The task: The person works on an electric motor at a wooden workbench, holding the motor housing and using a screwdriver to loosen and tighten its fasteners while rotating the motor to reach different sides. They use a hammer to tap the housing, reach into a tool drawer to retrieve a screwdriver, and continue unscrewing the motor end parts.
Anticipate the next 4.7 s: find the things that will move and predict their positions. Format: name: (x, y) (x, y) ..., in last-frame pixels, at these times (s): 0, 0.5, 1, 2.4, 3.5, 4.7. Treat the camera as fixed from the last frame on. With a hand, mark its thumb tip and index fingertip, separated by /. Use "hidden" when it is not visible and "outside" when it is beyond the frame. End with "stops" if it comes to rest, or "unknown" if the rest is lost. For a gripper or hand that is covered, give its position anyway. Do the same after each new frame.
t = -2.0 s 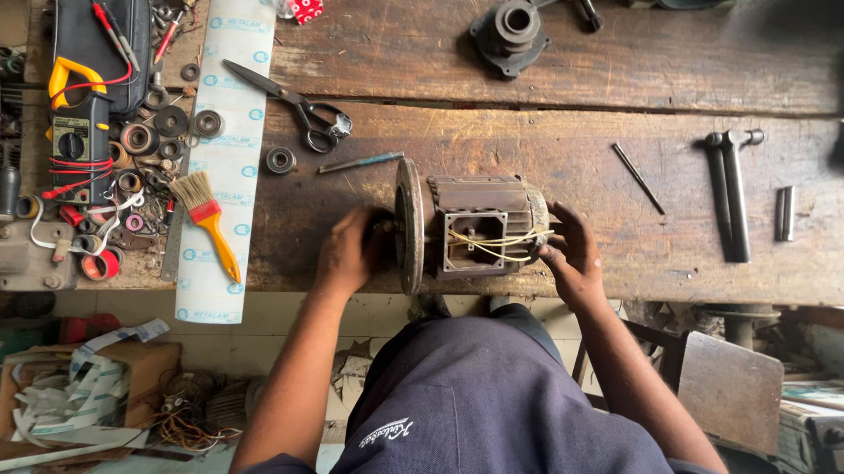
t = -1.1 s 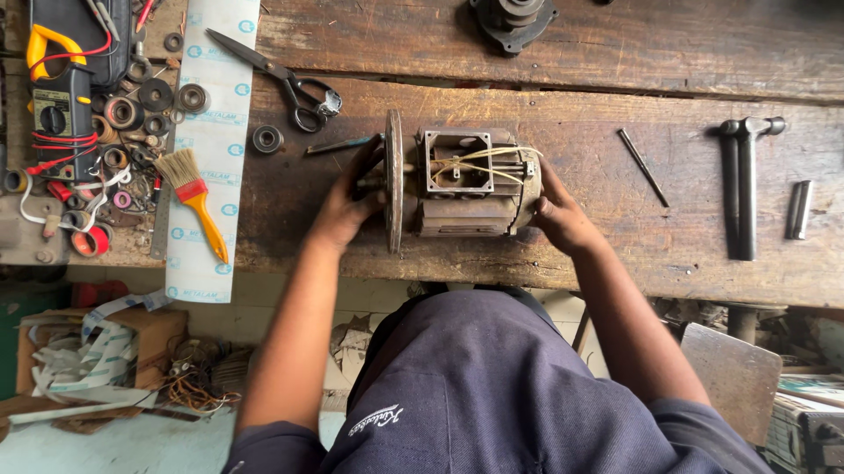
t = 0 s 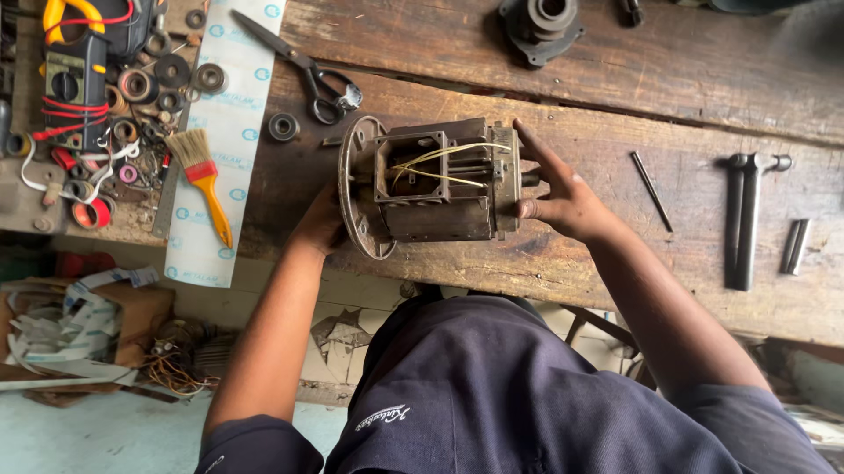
electric motor with flange and yellow wires: (434, 183) (418, 183) (398, 184) (412, 167) (426, 161) (420, 170)
left hand: (371, 202)/(375, 160) (332, 203)/(330, 164) (431, 246)/(307, 156) (336, 228)/(334, 182) (352, 189)/(351, 154) (427, 100)/(461, 78)
right hand: (517, 215)/(520, 122) (498, 227)/(516, 125) (450, 222)/(489, 133) (492, 126)/(475, 81) (493, 96)/(455, 65) (490, 98)/(452, 84)

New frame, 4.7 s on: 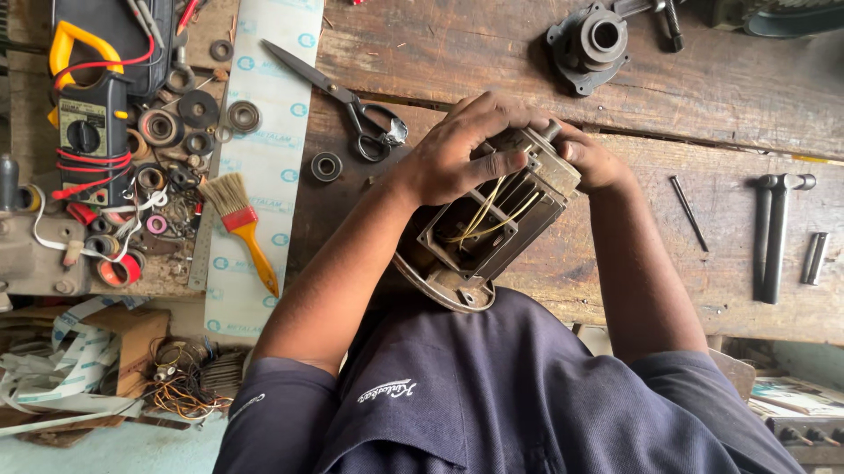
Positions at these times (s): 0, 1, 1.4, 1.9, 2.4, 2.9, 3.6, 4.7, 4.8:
steel ball-peen hammer: (777, 228) (777, 228) (777, 228) (777, 228) (777, 228) (794, 194) (618, 155) (631, 169) (627, 171)
left hand: (518, 162)/(536, 128) (510, 196)/(541, 131) (509, 188)/(535, 129) (512, 178)/(530, 121) (488, 185)/(517, 129) (497, 181)/(521, 127) (495, 194)/(521, 140) (511, 203)/(530, 152) (506, 198)/(530, 150)
right hand: (564, 147)/(504, 118) (571, 152)/(518, 111) (565, 145)/(518, 109) (561, 133)/(517, 104) (632, 117)/(662, 118) (788, 170)/(806, 180) (621, 160)/(608, 175) (625, 176)/(615, 191) (628, 176)/(616, 188)

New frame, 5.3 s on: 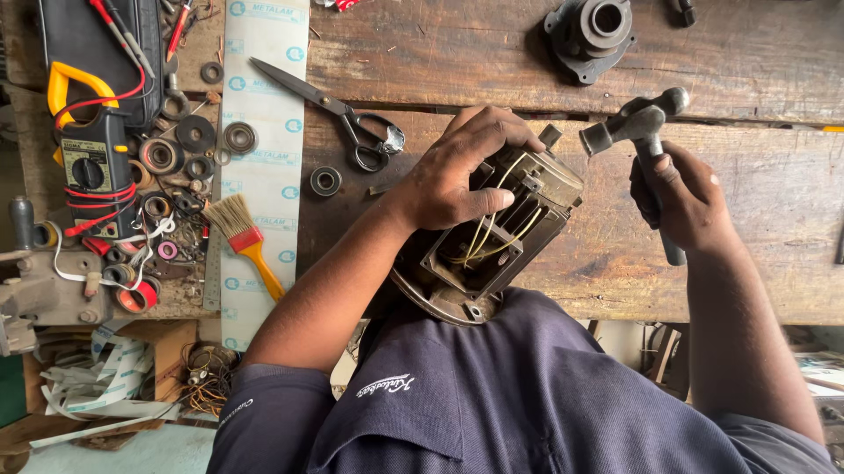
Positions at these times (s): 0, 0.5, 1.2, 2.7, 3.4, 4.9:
electric motor with flange and yellow wires: (488, 230) (487, 229) (489, 226) (476, 235) (475, 230) (525, 243)
steel ball-peen hammer: (653, 158) (666, 156) (657, 191) stops
left hand: (510, 198)/(531, 145) (503, 199)/(529, 145) (509, 191)/(529, 137) (496, 206)/(522, 151) (457, 189)/(428, 123) (481, 284)/(448, 245)
right hand: (660, 156)/(640, 177) (665, 148)/(649, 166) (581, 187)/(581, 161) (530, 203)/(524, 177) (513, 229)/(531, 174) (587, 274)/(598, 231)

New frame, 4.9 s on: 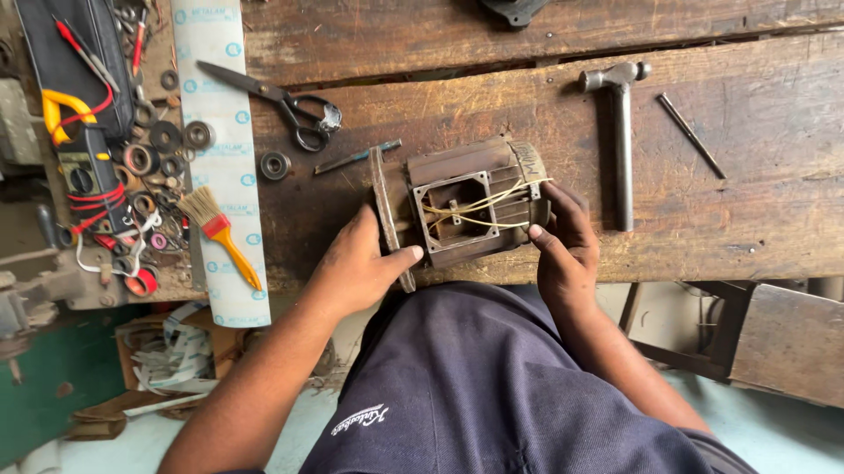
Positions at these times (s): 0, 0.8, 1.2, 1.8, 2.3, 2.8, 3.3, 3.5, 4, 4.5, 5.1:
electric motor with flange and yellow wires: (464, 205) (459, 208) (450, 221) (455, 231) (471, 212) stops
left hand: (416, 250)/(387, 215) (509, 232)/(516, 174) (521, 232)/(538, 203) (534, 207)/(540, 177) (486, 322)/(484, 299) (496, 336)/(492, 322) (441, 349)/(445, 342) (428, 332)/(434, 326) (417, 240)/(412, 238) (414, 227)/(396, 220) (430, 199)/(418, 195)
right hand: (534, 233)/(545, 186) (532, 238)/(550, 184) (529, 244)/(550, 198) (531, 241)/(562, 203) (568, 275)/(577, 249) (504, 341)/(501, 333) (477, 366)/(475, 357) (487, 360)/(485, 351) (446, 246)/(448, 226) (418, 221)/(417, 205) (433, 190)/(431, 178)

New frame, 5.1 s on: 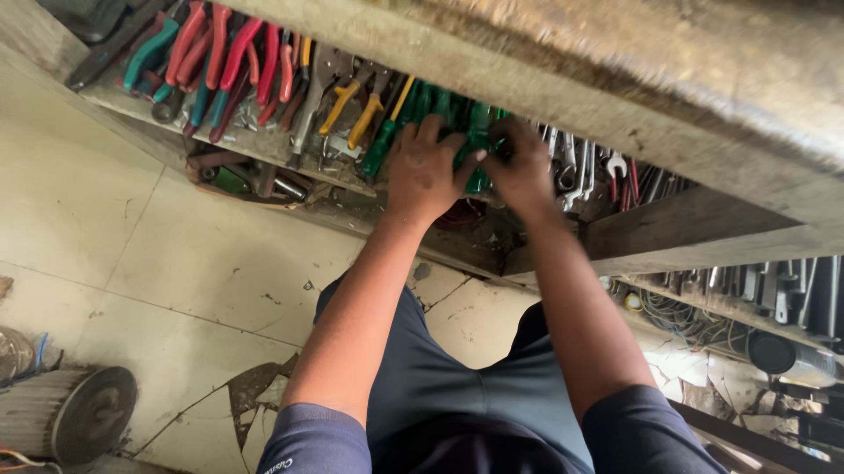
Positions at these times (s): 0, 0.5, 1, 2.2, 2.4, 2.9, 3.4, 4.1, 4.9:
green-handled socket screwdriver: hidden (493, 124) (522, 280) outside outside outside outside outside outside
left hand: (475, 154)/(459, 137) (464, 145)/(457, 103) (493, 242)/(477, 200) unknown
right hand: (480, 147)/(489, 123) (457, 133)/(480, 107) (535, 305)/(519, 292) outside outside outside outside outside outside

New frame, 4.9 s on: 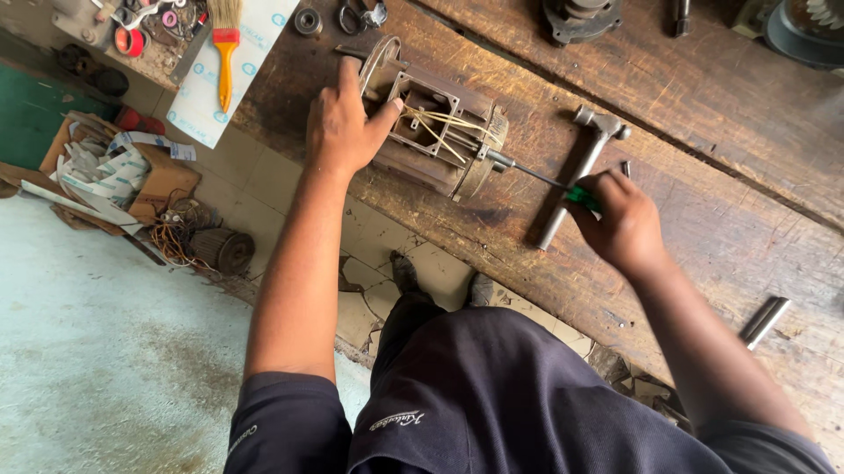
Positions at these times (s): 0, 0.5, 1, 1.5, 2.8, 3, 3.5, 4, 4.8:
electric motor with flange and yellow wires: (434, 124) (434, 118) (436, 119) (436, 122) (429, 126) (424, 131) (405, 148) (412, 154) (467, 177)
green-handled socket screwdriver: (549, 180) (556, 160) (555, 160) (552, 166) (542, 178) (610, 189) (698, 185) (704, 201) (704, 201)
left hand: (394, 101)/(361, 63) (403, 81)/(367, 48) (403, 77)/(370, 49) (404, 83)/(364, 41) (396, 97)/(362, 69) (388, 114)/(353, 84) (369, 156)/(328, 121) (397, 95)/(343, 75) (513, 100)/(532, 83)
right hand: (566, 208)/(580, 191) (570, 183)/(590, 167) (567, 182)/(580, 164) (559, 178)/(574, 172) (561, 194)/(557, 184) (619, 208)/(617, 195) (668, 208)/(698, 188) (496, 121)/(493, 129) (458, 228)/(480, 219)

